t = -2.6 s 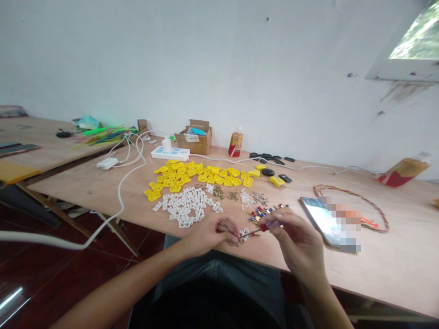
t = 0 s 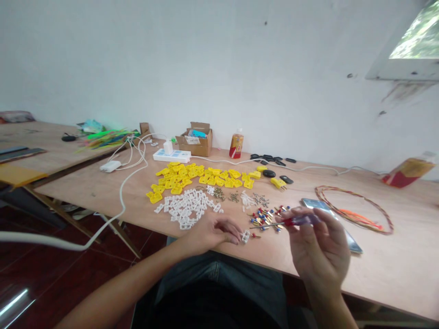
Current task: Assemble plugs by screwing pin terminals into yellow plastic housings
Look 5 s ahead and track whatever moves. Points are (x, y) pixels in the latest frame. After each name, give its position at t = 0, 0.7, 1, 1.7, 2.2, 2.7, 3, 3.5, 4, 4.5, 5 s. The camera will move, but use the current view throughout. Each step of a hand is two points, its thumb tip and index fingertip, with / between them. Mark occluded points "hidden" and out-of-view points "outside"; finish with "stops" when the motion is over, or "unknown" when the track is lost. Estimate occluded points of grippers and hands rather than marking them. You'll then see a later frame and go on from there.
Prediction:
red and purple handled screwdriver: (291, 221) (266, 229) (265, 231) (263, 231) (262, 232) (266, 233) (297, 218) (290, 219) (285, 219) (308, 219) (273, 224)
left hand: (242, 240)/(239, 233) (246, 253)/(241, 240) (246, 251)/(240, 239) (246, 249)/(239, 240) (244, 249)/(238, 242) (243, 246)/(241, 243) (234, 202)/(232, 201) (228, 185)/(233, 184) (227, 191)/(226, 190) (239, 191)/(241, 190) (246, 248)/(253, 236)
right hand: (301, 224)/(312, 212) (270, 231)/(273, 218) (271, 234)/(274, 220) (267, 234)/(270, 224) (269, 238)/(268, 225) (273, 235)/(281, 229) (299, 221)/(316, 215) (290, 221)/(303, 213) (285, 221)/(298, 214) (303, 222)/(332, 215) (275, 229)/(283, 219)

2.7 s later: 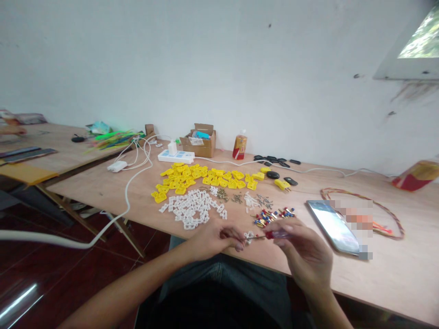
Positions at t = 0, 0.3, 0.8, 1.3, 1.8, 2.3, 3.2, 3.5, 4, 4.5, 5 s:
red and purple handled screwdriver: (270, 235) (302, 221) (295, 222) (290, 222) (314, 222) (277, 227) (283, 227) (287, 224) stops
left hand: (247, 248)/(245, 245) (238, 204)/(236, 203) (232, 186)/(236, 186) (231, 193)/(229, 191) (242, 193)/(244, 191) (249, 250)/(256, 239) (246, 216)/(259, 213) (247, 240)/(246, 233) (224, 208)/(230, 200) (216, 218)/(218, 208) (249, 209)/(251, 213)
right hand: (277, 237)/(285, 231) (305, 224)/(322, 218) (295, 224)/(308, 216) (290, 224)/(303, 216) (309, 225)/(338, 218) (279, 231)/(288, 221) (281, 230)/(289, 222) (284, 228)/(296, 221) (285, 227)/(298, 220) (283, 228)/(296, 220) (285, 227)/(299, 219)

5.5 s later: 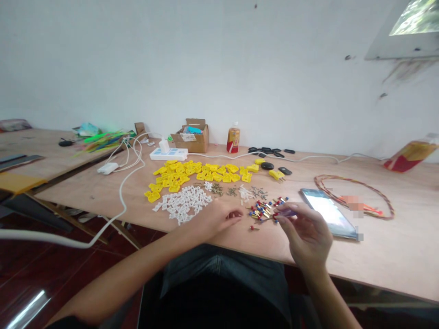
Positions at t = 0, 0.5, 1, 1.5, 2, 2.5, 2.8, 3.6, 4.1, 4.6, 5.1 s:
red and purple handled screwdriver: (280, 215) (262, 226) (254, 227) (254, 226) (254, 225) (253, 226) (255, 228) (260, 231) (260, 227) (257, 232) (261, 225)
left hand: (241, 218)/(244, 219) (242, 241)/(243, 238) (242, 242)/(244, 240) (242, 242)/(243, 240) (241, 242)/(243, 241) (236, 236)/(242, 240) (236, 237)/(241, 241) (234, 235)/(242, 241) (235, 238)/(242, 244) (238, 242)/(243, 244) (238, 241)/(246, 244)
right hand: (277, 218)/(290, 209) (264, 227)/(274, 219) (256, 229)/(259, 221) (259, 226)/(257, 218) (257, 225)/(252, 216) (251, 227)/(250, 219) (249, 229)/(251, 224) (261, 234)/(263, 223) (269, 228)/(266, 213) (262, 237)/(260, 221) (269, 224)/(268, 209)

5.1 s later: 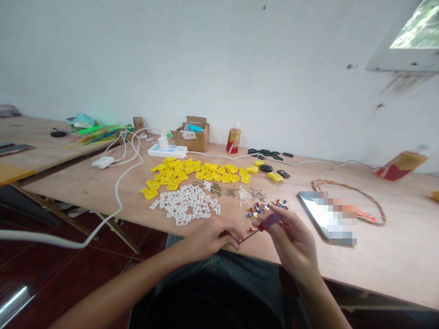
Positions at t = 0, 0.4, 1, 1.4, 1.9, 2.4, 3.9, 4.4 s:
red and purple handled screwdriver: (262, 227) (263, 229) (265, 228) (265, 231) (263, 229) (281, 219) (266, 231) (263, 236)
left hand: (236, 241)/(244, 245) (238, 241)/(245, 248) (238, 240)/(245, 247) (236, 239)/(244, 246) (237, 239)/(244, 246) (238, 241)/(242, 245) (244, 248)/(247, 242) (243, 250)/(246, 246)
right hand: (270, 226)/(270, 211) (274, 231)/(275, 219) (272, 232)/(279, 220) (273, 232)/(278, 224) (275, 232)/(276, 221) (293, 222)/(302, 212) (278, 233)/(280, 222) (271, 241)/(272, 227)

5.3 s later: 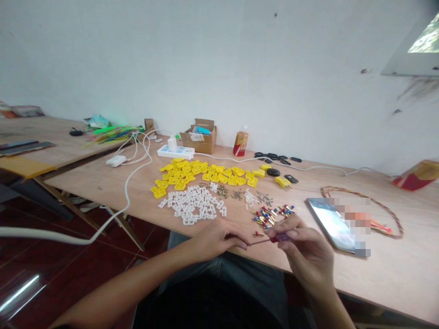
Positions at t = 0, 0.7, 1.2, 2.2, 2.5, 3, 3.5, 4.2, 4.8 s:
red and purple handled screwdriver: (274, 238) (293, 227) (292, 227) (315, 228) (321, 228) (283, 216) (284, 218) (266, 230) (255, 227)
yellow two-pin plug: (259, 173) (259, 173) (259, 173) (266, 168) (253, 214) (242, 240) stops
left hand: (248, 246)/(254, 249) (233, 191)/(233, 192) (239, 190)/(239, 190) (274, 165)/(272, 159) (255, 220)/(257, 202) (243, 251)/(249, 233) (243, 250)/(249, 234) (246, 251)/(250, 236) (244, 250)/(247, 240)
right hand: (279, 242)/(288, 237) (302, 228)/(312, 222) (301, 228)/(311, 221) (323, 226)/(338, 222) (323, 227)/(358, 224) (277, 219)/(285, 212) (281, 220)/(290, 213) (267, 232)/(277, 227) (252, 229)/(256, 225)

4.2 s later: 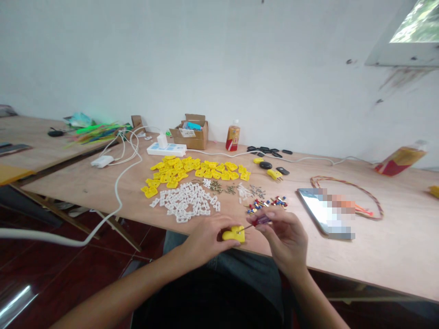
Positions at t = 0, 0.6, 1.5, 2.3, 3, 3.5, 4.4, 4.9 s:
red and purple handled screwdriver: (257, 222) (246, 220) (248, 217) (247, 220) (249, 219) (248, 226) (246, 223) (261, 217)
left hand: (240, 244)/(244, 229) (238, 242)/(241, 233) (237, 244)/(242, 227) (236, 243)/(243, 227) (237, 240)/(238, 232) (238, 237)/(237, 232) (237, 238)/(238, 234) (231, 225)/(236, 230)
right hand: (258, 224)/(267, 219) (243, 223)/(247, 218) (254, 216)/(253, 210) (254, 218)/(247, 215) (254, 221)/(248, 216) (250, 227)/(246, 226) (248, 225)/(245, 222) (265, 220)/(270, 221)

